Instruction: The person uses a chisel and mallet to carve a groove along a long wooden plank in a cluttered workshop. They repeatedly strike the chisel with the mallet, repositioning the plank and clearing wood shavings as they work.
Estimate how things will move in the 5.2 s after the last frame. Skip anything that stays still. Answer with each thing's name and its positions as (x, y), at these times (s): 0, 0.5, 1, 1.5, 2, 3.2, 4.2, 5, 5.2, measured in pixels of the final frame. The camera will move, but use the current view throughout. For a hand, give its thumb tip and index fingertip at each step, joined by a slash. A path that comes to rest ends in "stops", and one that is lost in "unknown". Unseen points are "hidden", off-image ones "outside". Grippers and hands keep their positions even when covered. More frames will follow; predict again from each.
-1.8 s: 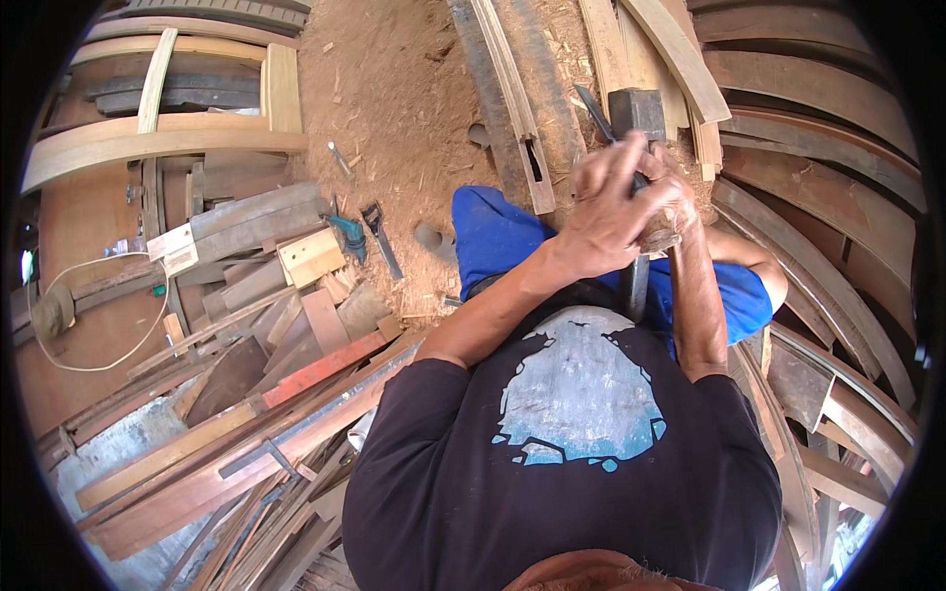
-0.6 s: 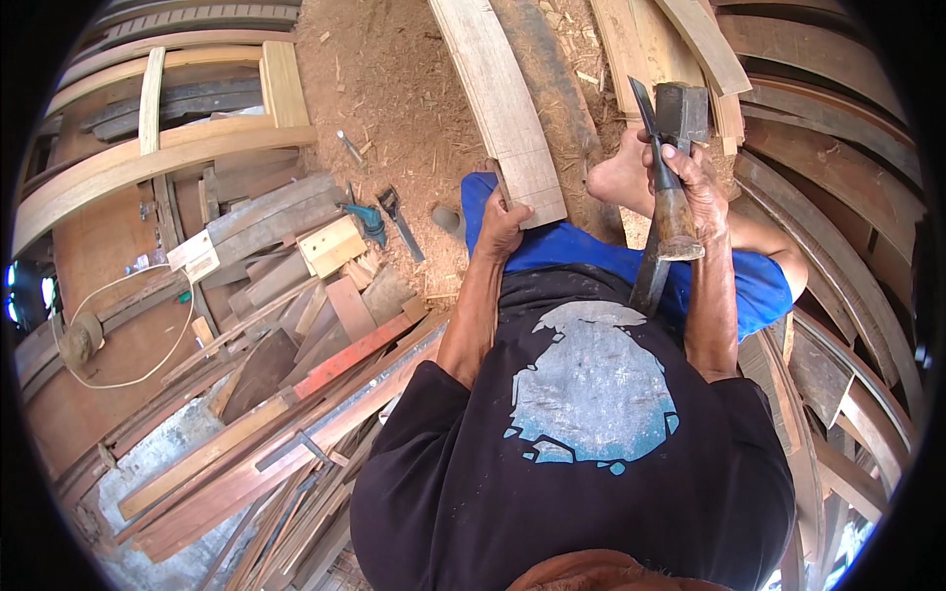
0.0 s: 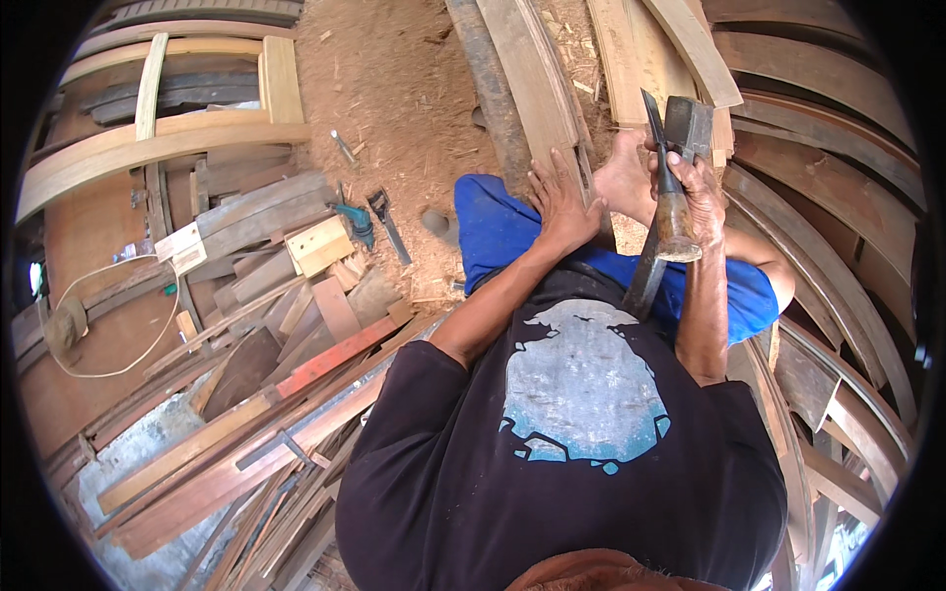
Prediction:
wood-handled chisel: (671, 195) (670, 194) (670, 195) (659, 194) (663, 198) (506, 52) (534, 77) (522, 64) (504, 54)
steel hatchet-style mallet with dark handle: (686, 142) (684, 143) (684, 143) (677, 141) (681, 144) (762, 102) (582, 27) (603, 35) (623, 35)
long grooved wooden plank with mortise: (538, 81) (536, 87) (533, 86) (487, 24) (508, 66) (486, 28) stops
left hand: (597, 203)/(546, 152) (602, 202)/(551, 154) (597, 206)/(548, 154) (561, 197)/(527, 154) (572, 169)/(521, 131) (547, 51)/(536, 53) (572, 75)/(554, 58) (565, 72)/(553, 54) (552, 57)/(544, 51)
right hand: (669, 152)/(653, 143) (669, 155)/(654, 145) (668, 154)/(653, 145) (657, 156)/(642, 146) (662, 158)/(649, 150) (687, 103)/(688, 50) (611, 65)/(629, 63) (615, 78)/(621, 64) (627, 69)/(603, 25)

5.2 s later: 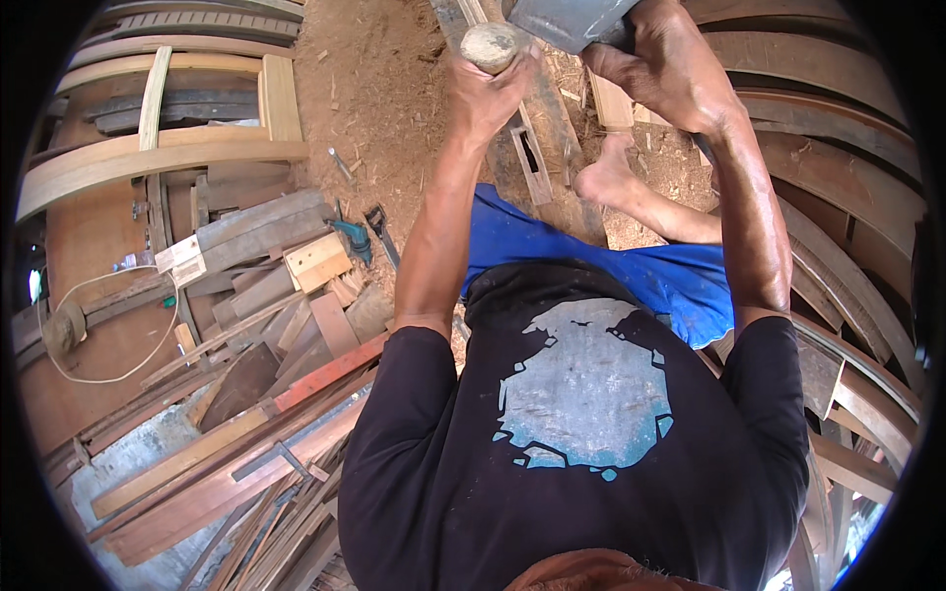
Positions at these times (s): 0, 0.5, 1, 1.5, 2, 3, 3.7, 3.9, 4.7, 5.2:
wood-handled chisel: (491, 52) (490, 52) (510, 59) (513, 40) (496, 48) (488, 53) (454, 46) (465, 45) (494, 61) (484, 63)
steel hatchet-style mallet with dark handle: (591, 21) (594, 17) (557, 21) (569, 5) (586, 8) (576, 9) (588, 7) (583, 8) (540, 15) (556, 6)
left hand: (535, 53)/(528, 48) (529, 47)/(522, 44) (546, 51)/(531, 35) (543, 49)/(527, 38) (537, 48)/(525, 43) (527, 48)/(525, 56) (491, 36)/(490, 40) (500, 41)/(499, 46) (533, 67)/(523, 62) (522, 60)/(512, 58)
right hand: (597, 51)/(573, 13) (588, 48)/outside (592, 52)/(580, 29) (579, 23)/(600, 26) (587, 18)/outside (584, 26)/outside (573, 17)/outside (570, 16)/outside (568, 14)/(574, 6) (577, 6)/outside

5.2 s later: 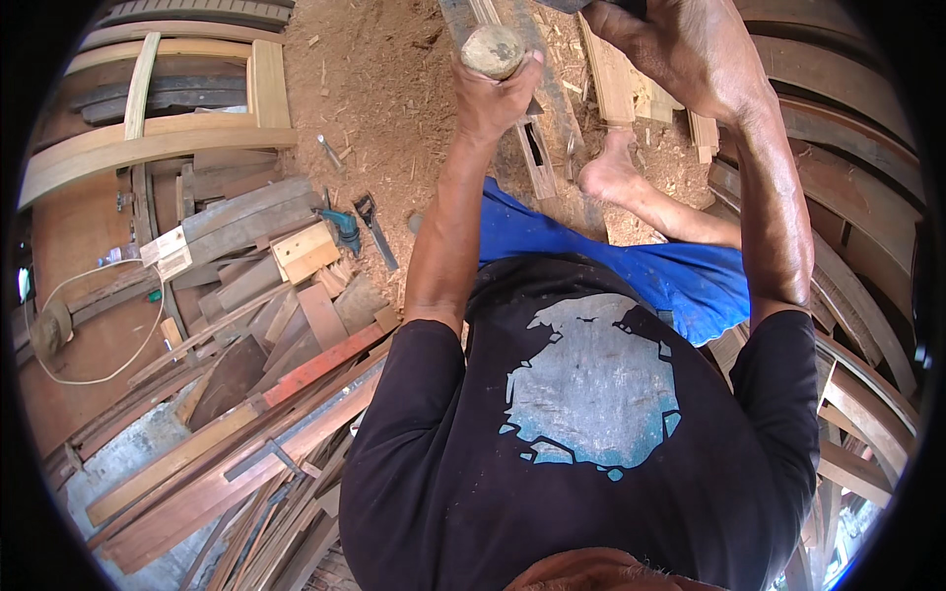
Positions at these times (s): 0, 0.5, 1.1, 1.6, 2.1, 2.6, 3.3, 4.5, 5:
wood-handled chisel: (492, 56) (491, 69) (491, 78) (492, 64) (523, 96) (542, 171) (523, 147) (510, 177) (492, 158)
steel hatchet-style mallet with dark handle: (591, 4) (570, 14) (543, 29) (543, 24) (653, 82) (684, 159) (670, 158) (564, 112) (589, 117)
left hand: (532, 55)/(522, 52) (533, 66)/(524, 66) (537, 68)/(529, 65) (536, 63)/(528, 59) (539, 123)/(540, 91) (552, 195)/(537, 159) (548, 168)/(547, 136) (522, 192)/(514, 162) (510, 172)/(495, 139)
right hand: (615, 7)/outside (595, 10)/outside (583, 56)/(612, 56) (585, 37)/(604, 39) (621, 110)/(618, 98) (649, 165)/(648, 172) (634, 169)/(636, 181) (548, 135)/(572, 136) (555, 134)/(577, 145)

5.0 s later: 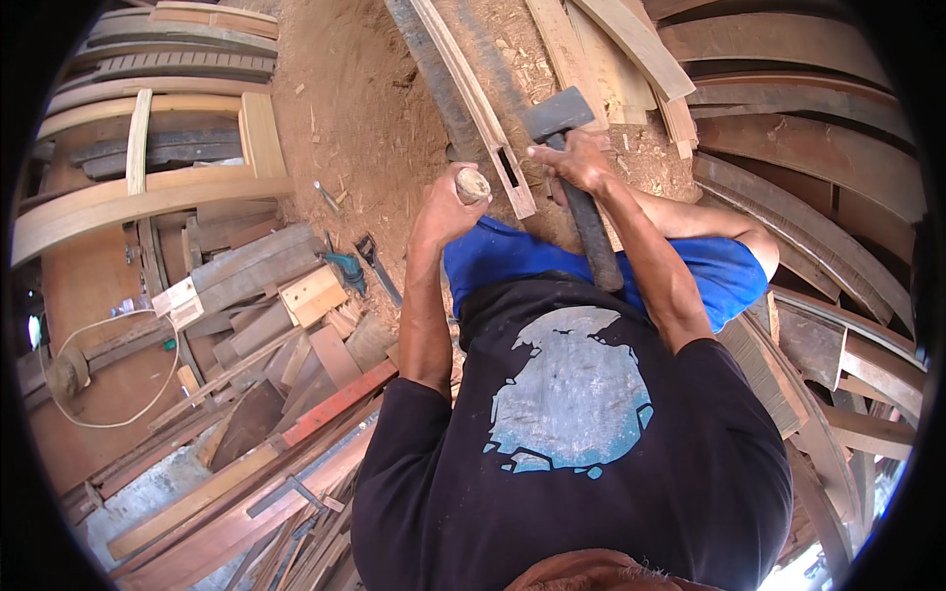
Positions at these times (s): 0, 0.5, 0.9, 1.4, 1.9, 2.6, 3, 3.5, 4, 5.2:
wood-handled chisel: (471, 186) (469, 179) (469, 179) (419, 140) (421, 127) (512, 85) (507, 84) (517, 110) (508, 141) (500, 110)
steel hatchet-style mallet with dark handle: (560, 133) (546, 139) (540, 141) (649, 144) (630, 142) (864, 152) (858, 155) (615, 71) (552, 106) (697, 18)
left hand: (489, 197)/(472, 168) (491, 190)/(474, 162) (490, 190)/(471, 162) (455, 135)/(427, 125) (469, 115)/(434, 117) (543, 93)/(521, 73) (540, 91)/(520, 71) (549, 125)/(535, 107) (535, 134)/(518, 108) (530, 119)/(516, 106)
right hand: (529, 154)/(553, 162) (525, 162)/(537, 167) (528, 168)/(538, 176) (625, 161)/(628, 164) (598, 229)/(598, 200) (792, 132)/(794, 79) (819, 134)/(814, 78) (617, 127)/(629, 87) (583, 145)/(581, 115) (601, 54)/(619, 30)

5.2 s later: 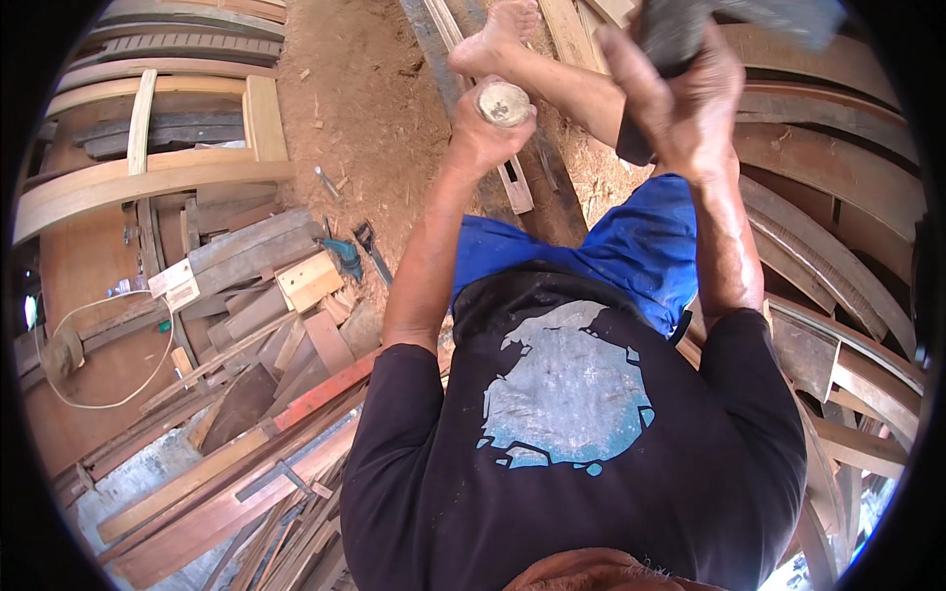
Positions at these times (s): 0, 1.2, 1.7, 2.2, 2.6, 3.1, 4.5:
wood-handled chisel: (503, 105) (541, 100) (515, 121) (504, 78) (535, 99) (512, 113) (533, 112)
steel hatchet-style mallet with dark handle: (702, 22) (601, 75) (565, 87) (774, 100) (650, 72) (636, 57) (756, 53)
left hand: (532, 115)/(519, 101) (566, 112)/(557, 96) (544, 124)/(535, 110) (537, 89)/(523, 71) (564, 115)/(551, 98) (542, 125)/(530, 105) (559, 125)/(551, 104)
right hand: (605, 53)/(624, 30) (625, 132)/(638, 101) (592, 135)/(593, 100) (707, 97)/(715, 78) (637, 115)/(649, 100) (606, 105)/(616, 96) (651, 52)/(658, 53)

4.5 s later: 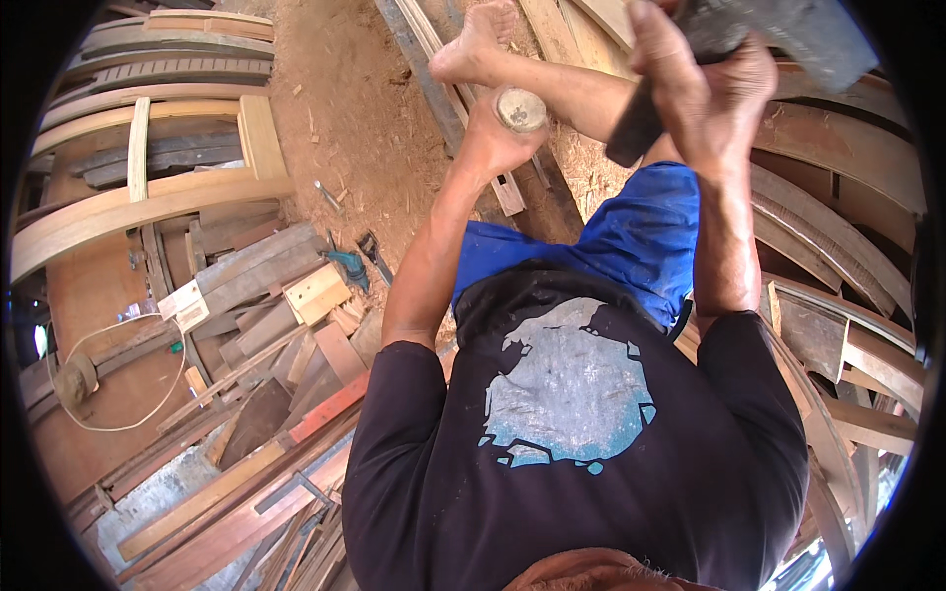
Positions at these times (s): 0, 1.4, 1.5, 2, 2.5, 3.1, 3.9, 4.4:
wood-handled chisel: (519, 111) (499, 95) (502, 91) (520, 109) (463, 159) (531, 184) (478, 254) (475, 255)
steel hatchet-style mallet with dark handle: (732, 30) (769, 98) (767, 93) (669, 60) (565, 111) (570, 145) (531, 301) (528, 302)
left hand: (545, 122)/(535, 102) (533, 102)/(513, 89) (536, 102)/(516, 89) (545, 122)/(531, 105) (504, 150)/(481, 142) (504, 198)/(467, 144) (437, 257)/(435, 204) (435, 257)/(439, 204)
right hand: (623, 41)/(632, 41) (705, 99)/(707, 81) (709, 94)/(709, 74) (624, 92)/(633, 77) (534, 173)/(534, 162) (526, 195)/(527, 179) (511, 318)/(526, 297) (518, 314)/(519, 303)

